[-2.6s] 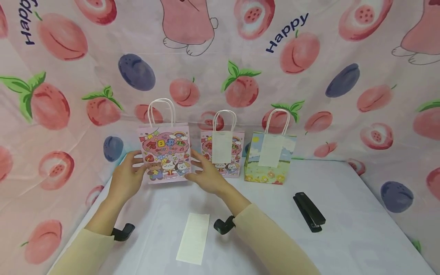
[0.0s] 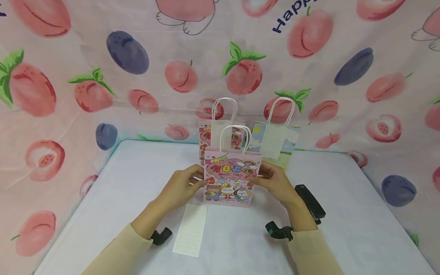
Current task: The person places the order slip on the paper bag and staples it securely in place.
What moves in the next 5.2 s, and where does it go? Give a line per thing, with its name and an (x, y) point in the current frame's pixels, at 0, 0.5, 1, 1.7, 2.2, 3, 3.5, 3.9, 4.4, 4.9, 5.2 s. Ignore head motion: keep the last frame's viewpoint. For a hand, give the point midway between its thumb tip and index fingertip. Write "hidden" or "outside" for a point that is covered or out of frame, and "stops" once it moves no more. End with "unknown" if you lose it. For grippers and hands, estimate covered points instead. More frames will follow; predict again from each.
white order slip: (190, 230) (190, 230) (190, 230) (191, 230) (192, 232) (210, 185) (218, 175) (225, 172) (230, 174) (235, 176) (237, 175)
left hand: (208, 181) (203, 190) (190, 212) (190, 215) (193, 211) (200, 179) (208, 164) (215, 153) (222, 157) (228, 161) (229, 163)

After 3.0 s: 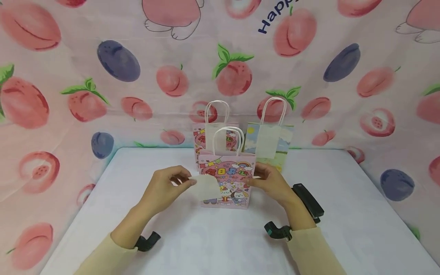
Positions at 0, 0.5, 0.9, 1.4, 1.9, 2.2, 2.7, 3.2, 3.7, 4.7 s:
white order slip: (206, 188) (212, 177) (219, 174) (224, 175) (229, 176) (231, 176) (234, 176) (232, 173) (230, 173) (230, 170)
left hand: (195, 182) (202, 166) (209, 155) (216, 159) (222, 162) (224, 164) (230, 169) (228, 165) (227, 164) (223, 165)
right hand: (243, 173) (243, 173) (242, 174) (242, 174) (244, 165) (245, 163) (246, 161) (246, 160) (246, 161) (256, 159)

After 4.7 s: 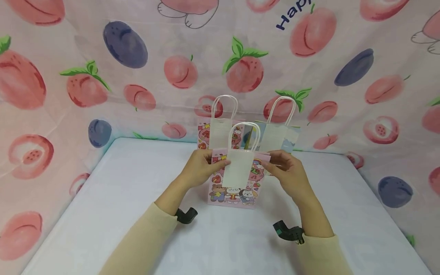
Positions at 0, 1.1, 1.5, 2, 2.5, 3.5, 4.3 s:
black stapler: (309, 204) (309, 204) (305, 204) (303, 198) (294, 175) (291, 158) (276, 158)
right hand: (264, 159) (306, 188) (302, 193) (298, 187) (293, 167) (296, 155) (280, 159)

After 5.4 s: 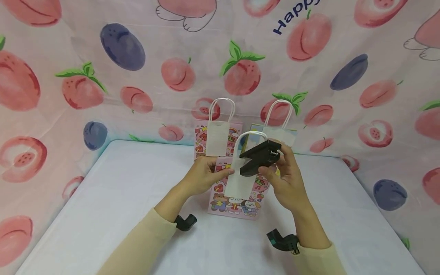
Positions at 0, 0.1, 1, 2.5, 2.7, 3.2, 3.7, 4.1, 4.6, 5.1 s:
black stapler: (261, 157) (258, 157) (252, 150) (251, 150) (250, 149) (243, 143) (243, 143) (244, 143) (244, 142) (253, 141)
left hand: (234, 171) (234, 171) (233, 170) (241, 166) (241, 166) (237, 161) (237, 161) (238, 161) (238, 160) (234, 161)
right hand: (264, 154) (263, 153) (255, 146) (254, 145) (253, 145) (240, 161) (239, 158) (238, 157) (239, 156) (248, 152)

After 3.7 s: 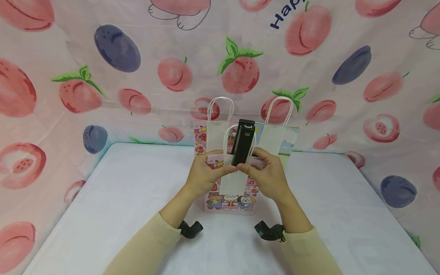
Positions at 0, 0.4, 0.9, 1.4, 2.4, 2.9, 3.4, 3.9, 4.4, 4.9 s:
black stapler: (243, 143) (243, 143) (243, 142) (253, 140) (289, 129) (306, 139) (318, 163) (314, 190) (305, 196) (304, 198)
left hand: (237, 162) (237, 161) (238, 160) (234, 161) (231, 164) (231, 164) (231, 163) (224, 161) (218, 172) (217, 177)
right hand: (239, 158) (238, 157) (239, 156) (248, 152) (289, 135) (312, 138) (324, 163) (322, 188) (315, 192) (305, 191)

